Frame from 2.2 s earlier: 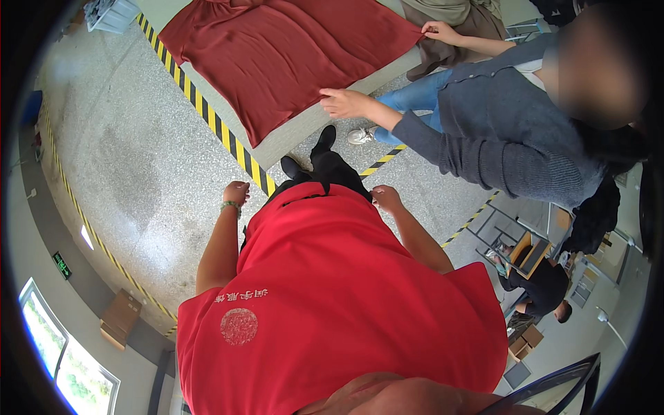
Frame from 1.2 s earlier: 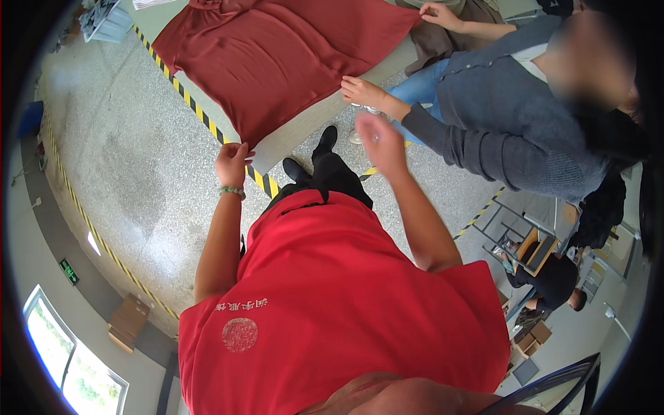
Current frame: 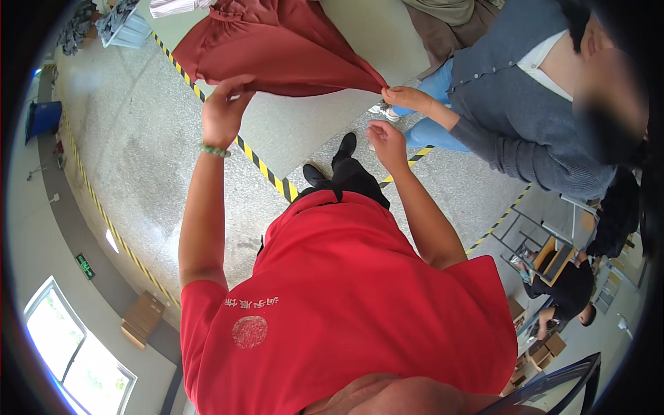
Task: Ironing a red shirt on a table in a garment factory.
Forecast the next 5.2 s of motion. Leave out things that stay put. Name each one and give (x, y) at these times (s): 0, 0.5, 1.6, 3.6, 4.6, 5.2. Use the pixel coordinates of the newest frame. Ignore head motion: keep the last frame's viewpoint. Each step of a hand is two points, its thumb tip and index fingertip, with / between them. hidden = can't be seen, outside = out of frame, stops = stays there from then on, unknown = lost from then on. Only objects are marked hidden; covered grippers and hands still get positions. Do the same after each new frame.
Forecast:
dark red satin blouse: (275, 50) (286, 52) (321, 62) (317, 68) stops
left hand: (251, 93)/(250, 78) (291, 50)/(289, 41) (283, 72)/(278, 68) (302, 144)/(301, 141) (306, 150)/(304, 147) (303, 154)/(301, 151)
right hand: (369, 132)/(370, 127) (387, 173)/(388, 172) (387, 187)/(387, 187) (391, 190)/(393, 191) stops

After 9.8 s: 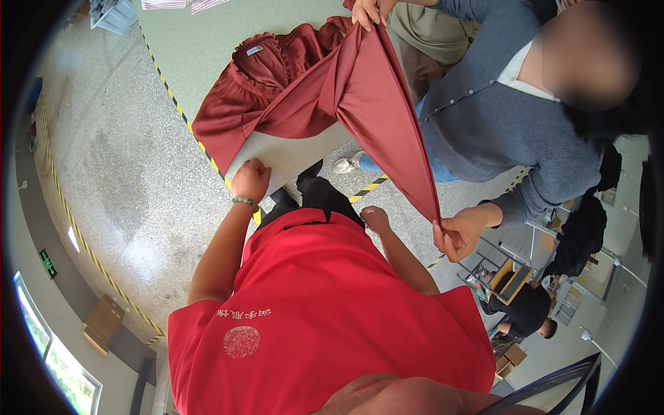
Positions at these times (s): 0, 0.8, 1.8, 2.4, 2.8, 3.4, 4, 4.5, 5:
dark red satin blouse: (309, 91) (309, 91) (309, 91) (309, 91) (309, 91) (309, 91) (309, 91) (309, 91) (333, 90)
left hand: (268, 170)/(261, 171) (269, 168)/(262, 170) (267, 169)/(258, 167) (268, 169)/(261, 167) (268, 170)/(262, 169) (268, 170)/(263, 168) (268, 164)/(265, 160) (326, 31)/(317, 26) (342, 31)/(326, 32)
right hand: (361, 214)/(362, 218) (361, 211)/(361, 213) (355, 216)/(355, 219) (358, 218)/(357, 220) (358, 218)/(358, 218) (359, 216)/(358, 219) (361, 215)/(360, 217) (361, 219)/(361, 219) (369, 180)/(365, 179)

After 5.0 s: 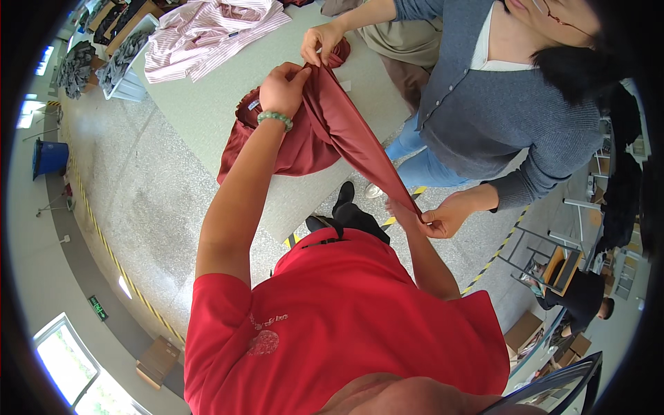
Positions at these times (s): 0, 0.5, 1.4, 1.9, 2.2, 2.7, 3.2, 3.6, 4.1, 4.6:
dark red satin blouse: (309, 130) (304, 126) (309, 125) (311, 114) (286, 134) (279, 132) (235, 62) (201, 7) (256, 81) (271, 108)
left hand: (311, 72)/(300, 76) (307, 70)/(301, 73) (308, 72)/(302, 74) (255, 151)/(254, 151) (212, 202)/(213, 201) (178, 172)/(181, 167) (89, 68)/(84, 72) (79, 134)/(82, 130) (198, 182)/(199, 175) (214, 199)/(217, 196)
right hand: (390, 200)/(387, 200) (363, 107)/(361, 103) (391, 135)/(383, 122) (382, 119)/(373, 112) (366, 121)/(368, 114) (350, 109)/(341, 92) outside outside (376, 65)/(371, 58) (384, 111)/(380, 104)

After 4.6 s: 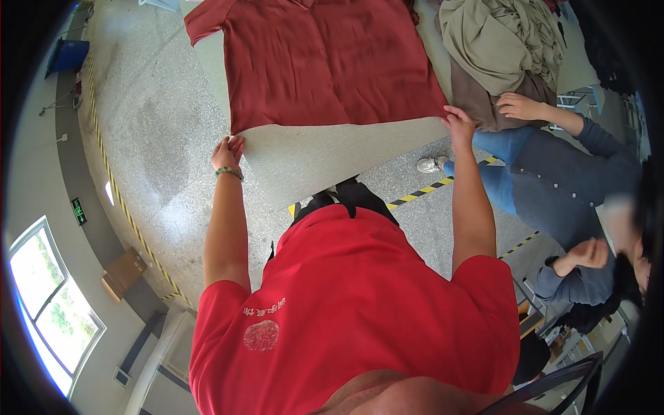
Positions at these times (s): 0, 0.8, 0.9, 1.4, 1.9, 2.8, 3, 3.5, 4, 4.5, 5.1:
left hand: (224, 140)/(228, 137) (277, 119)/(275, 125) (277, 119)/(274, 124) (273, 114)/(269, 116) (312, 120)/(310, 124) (329, 113)/(328, 120) (330, 113)/(329, 119) (320, 113)/(319, 119) (320, 114)/(319, 121) (323, 115)/(321, 122) (251, 119)/(249, 114)
right hand: (447, 116)/(446, 106) (406, 119)/(409, 116) (407, 117)/(411, 115) (437, 106)/(444, 104) (434, 102)/(436, 102) (433, 100)/(436, 98) (437, 102)/(438, 99) (432, 108)/(438, 100) (435, 104)/(438, 104) (432, 106)/(436, 107) (337, 139)/(343, 117)

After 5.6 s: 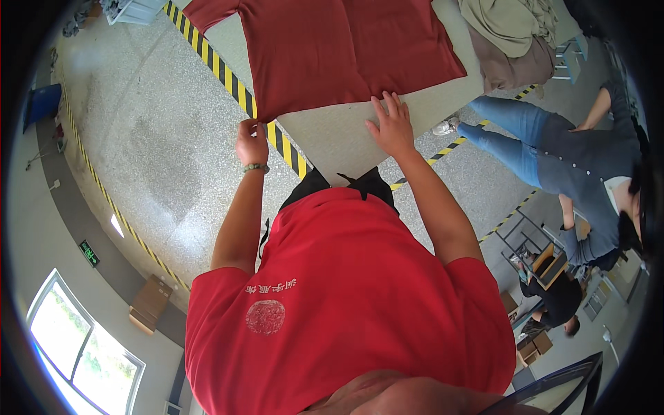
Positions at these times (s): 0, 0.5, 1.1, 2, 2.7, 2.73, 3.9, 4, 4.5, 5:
dark red satin blouse: (337, 47) (338, 44) (338, 40) (338, 38) (338, 33) (339, 33) (352, 23) (349, 30) (346, 20) (352, 12)
left hand: (261, 124)/(256, 122) (270, 118)/(264, 117) (270, 118)/(262, 112) (267, 118)/(263, 112) (270, 116)/(270, 117) (270, 116)/(270, 117) (300, 114)/(298, 117) (297, 124)/(295, 127) (291, 117)/(286, 115) (287, 113)/(286, 117)
right hand: (370, 121)/(376, 97) (374, 117)/(384, 97) (382, 114)/(395, 95) (364, 140)/(373, 119) (367, 144)/(377, 121) (368, 144)/(377, 121) (372, 138)/(382, 115) (372, 137)/(381, 114) (398, 111)/(405, 98) (461, 58)/(472, 58)

